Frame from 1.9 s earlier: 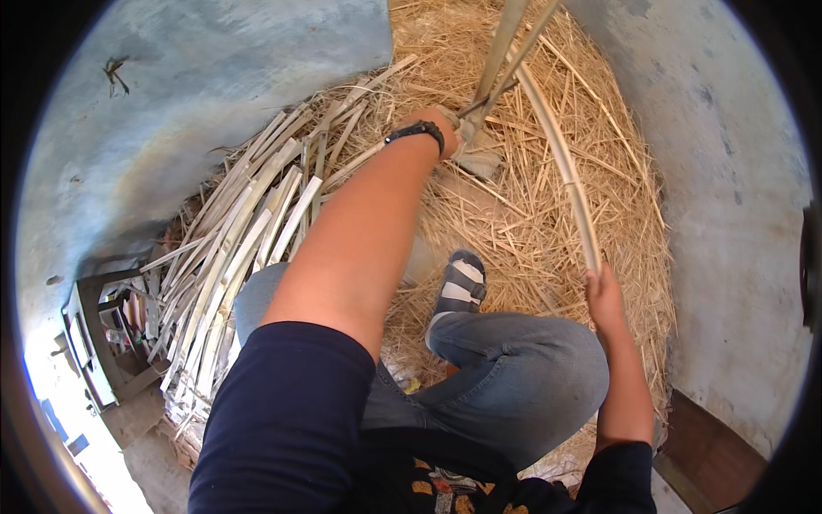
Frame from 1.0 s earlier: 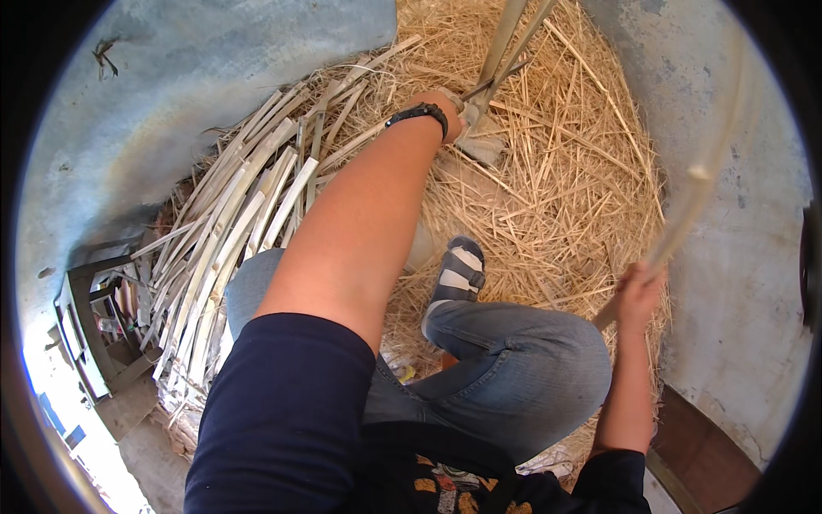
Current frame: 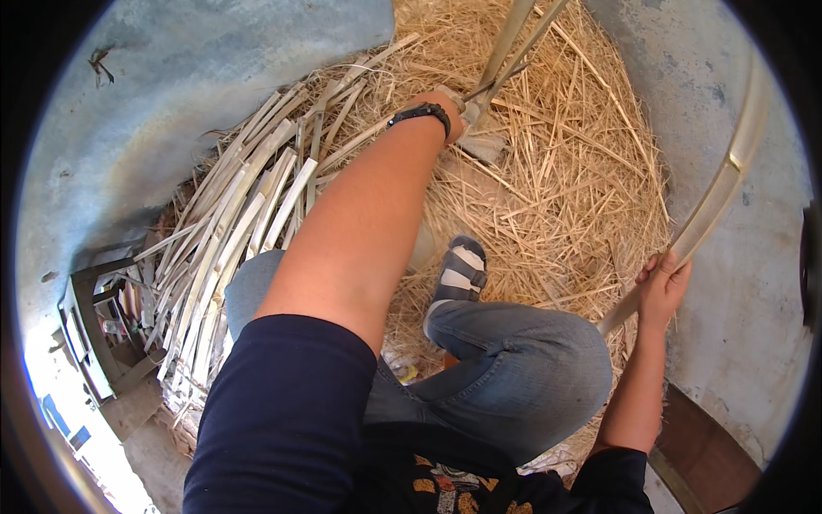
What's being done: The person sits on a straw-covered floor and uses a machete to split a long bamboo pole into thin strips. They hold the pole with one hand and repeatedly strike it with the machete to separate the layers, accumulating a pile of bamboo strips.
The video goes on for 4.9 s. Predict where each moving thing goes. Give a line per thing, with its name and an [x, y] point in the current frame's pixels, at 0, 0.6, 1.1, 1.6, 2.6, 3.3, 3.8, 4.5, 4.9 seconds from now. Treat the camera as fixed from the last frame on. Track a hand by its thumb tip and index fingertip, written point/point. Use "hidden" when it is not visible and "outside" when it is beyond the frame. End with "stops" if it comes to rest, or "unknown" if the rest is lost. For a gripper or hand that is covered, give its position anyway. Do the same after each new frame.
thick bamboo stick: [723, 182] [711, 184] [732, 186] [729, 180] [685, 178] [573, 193] [685, 188] [583, 185] [583, 185]
machete: [483, 90] [485, 91] [486, 90] [484, 91] [482, 99] [483, 102] [485, 106] [476, 113] [517, 157]
wide bamboo slat: [509, 36] [513, 39] [516, 25] [516, 29] [510, 43] [508, 39] [520, 40] [476, 15] [523, 23]
thin bamboo strip: [536, 36] [540, 39] [545, 25] [544, 29] [533, 41] [531, 39] [553, 41] [512, 23] [555, 28]
left hand: [460, 122]/[447, 115] [463, 123]/[451, 116] [461, 121]/[451, 115] [463, 124]/[446, 122] [465, 137]/[442, 133] [465, 141]/[444, 138] [467, 141]/[446, 139] [451, 141]/[439, 157] [526, 165]/[518, 176]
right hand: [666, 250]/[659, 254] [647, 256]/[638, 262] [664, 262]/[652, 268] [673, 256]/[659, 262] [651, 261]/[642, 265] [583, 276]/[587, 277] [633, 270]/[630, 273] [599, 294]/[607, 289] [516, 203]/[513, 183]

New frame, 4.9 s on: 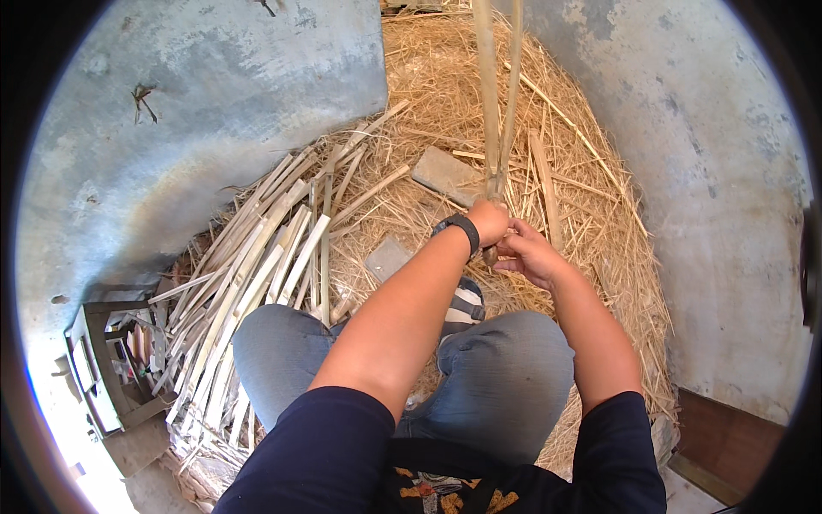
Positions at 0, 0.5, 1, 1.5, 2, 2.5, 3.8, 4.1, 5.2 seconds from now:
machete: [496, 199] [498, 190] [498, 193] [514, 228] [505, 217] [518, 200] [538, 136] [557, 125] [516, 228]
wide bamboo slat: [488, 84] [490, 98] [483, 97] [455, 69] [496, 80] [433, 63] [414, 29] outside [507, 41]
thin bamboo strip: [514, 84] [496, 84] [486, 104] [480, 91] [539, 120] [536, 105] hidden [563, 247] hidden
left hand: [503, 204]/[499, 215] [511, 225]/[494, 228] [376, 197]/[372, 198] [483, 48]/[461, 63] [514, 84]/[514, 82] [459, 61]/[454, 61] outside unknown
right hand: [499, 236]/[495, 221] [509, 215]/[507, 229] [512, 228]/[510, 245] [527, 286]/[535, 278] [504, 268]/[510, 264] [530, 254]/[535, 245] [550, 190]/[552, 169] [562, 181]/[563, 165] [512, 265]/[522, 261]

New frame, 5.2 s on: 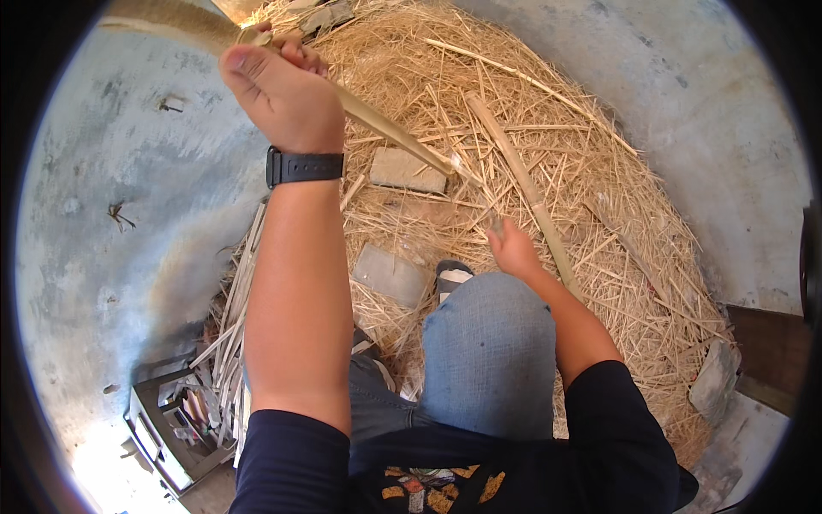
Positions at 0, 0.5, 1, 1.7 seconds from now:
machete: [482, 195] [485, 201] [489, 197] [419, 115]
wide bamboo slat: [289, 62] [293, 72] [88, 241] [59, 408]
thin bamboo strip: hidden hidden [367, 148] [256, 197]
left hand: [225, 50]/[274, 27] [218, 68]/[274, 37] unknown
right hand: [489, 233]/[501, 226] [493, 240]/[507, 233] [503, 236]/[510, 235] [467, 183]/[481, 173]

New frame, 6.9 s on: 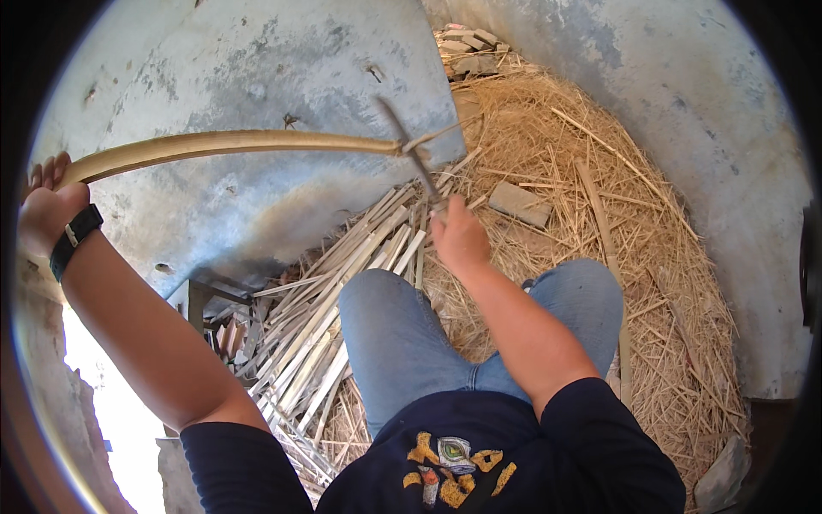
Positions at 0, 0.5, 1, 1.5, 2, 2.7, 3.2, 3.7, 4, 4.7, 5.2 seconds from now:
machete: [415, 157] [457, 177] [474, 133] [601, 112] [601, 126] [627, 120] [587, 85] [620, 151] [636, 161] [525, 147] [475, 190]
wide bamboo slat: [141, 154] [149, 171] [132, 192] [358, 62] [373, 153] [309, 173] [286, 182] [277, 189] [265, 204] [285, 183] [315, 142]
thin bamboo strip: [437, 134] [468, 122] [472, 148] [475, 170] stops
right hand: [438, 218]/[452, 208] [463, 216]/[475, 207] [465, 180]/[476, 178] [580, 145]/[583, 152] [585, 151]/[590, 162] [599, 165]/[604, 174] [562, 154]/[570, 156] [594, 205]/[599, 207] [608, 215]/[612, 217] [499, 191]/[505, 194] [472, 254]/[486, 245]

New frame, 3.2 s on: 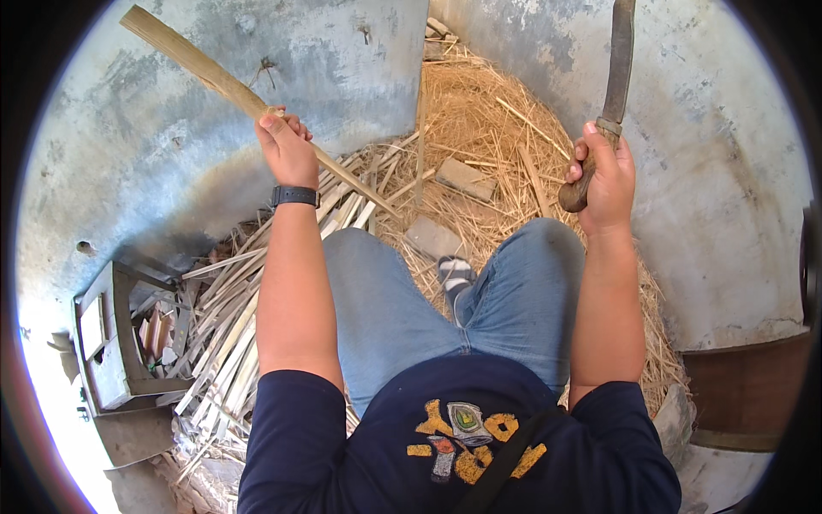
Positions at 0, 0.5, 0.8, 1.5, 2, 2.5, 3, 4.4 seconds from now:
machete: [616, 87] [615, 133] [622, 142] [521, 119] [437, 158] [440, 160] [432, 159] [430, 188]
wide bamboo slat: [272, 118] [282, 114] [294, 117] [320, 99] [350, 68] [351, 61] [319, 71] [314, 72]
left hand: [263, 114]/[285, 107] [256, 110]/[281, 96] [252, 118]/[284, 86] [251, 19]/[274, 18] outside outside outside outside/[264, 9]
right hand: [590, 126]/[589, 129] [593, 167]/[592, 170] [600, 177]/[598, 179] [497, 152]/[496, 157] [435, 218]/[444, 211] [429, 208]/[435, 202] [421, 211]/[429, 202] [421, 228]/[428, 222]

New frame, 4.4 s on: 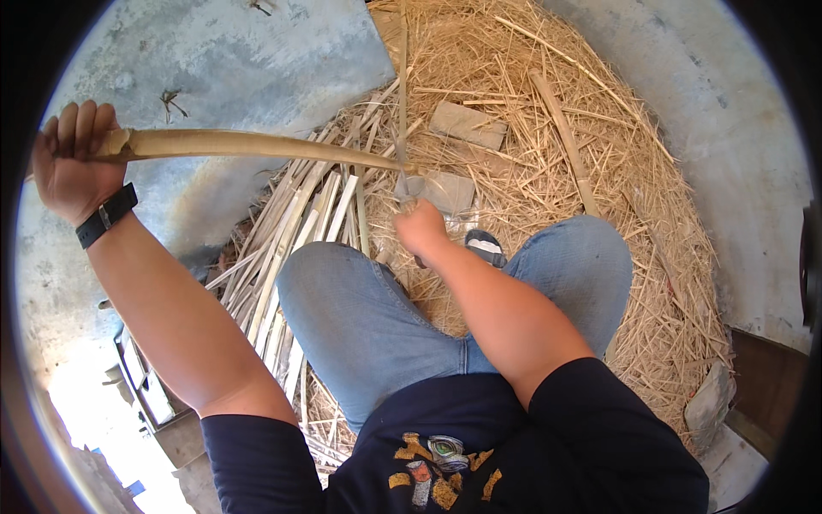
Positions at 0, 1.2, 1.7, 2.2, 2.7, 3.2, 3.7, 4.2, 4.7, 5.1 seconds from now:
machete: [402, 161] [432, 203] [384, 186] [325, 159] [322, 116] [337, 108] [231, 105] [689, 27] [648, 35] [522, 39]
wide bamboo slat: [148, 144] [148, 137] [150, 133] [150, 113] [152, 84] [109, 142] hidden hidden outside hidden
right hand: [397, 216]/[408, 203] [416, 233]/[427, 220] [380, 228]/[390, 215] [365, 229]/[372, 203] [354, 195]/[369, 167] [366, 193]/[381, 166] [303, 241]/[327, 197] [622, 165]/[619, 125] [615, 166]/[611, 134] [540, 201]/[541, 156]

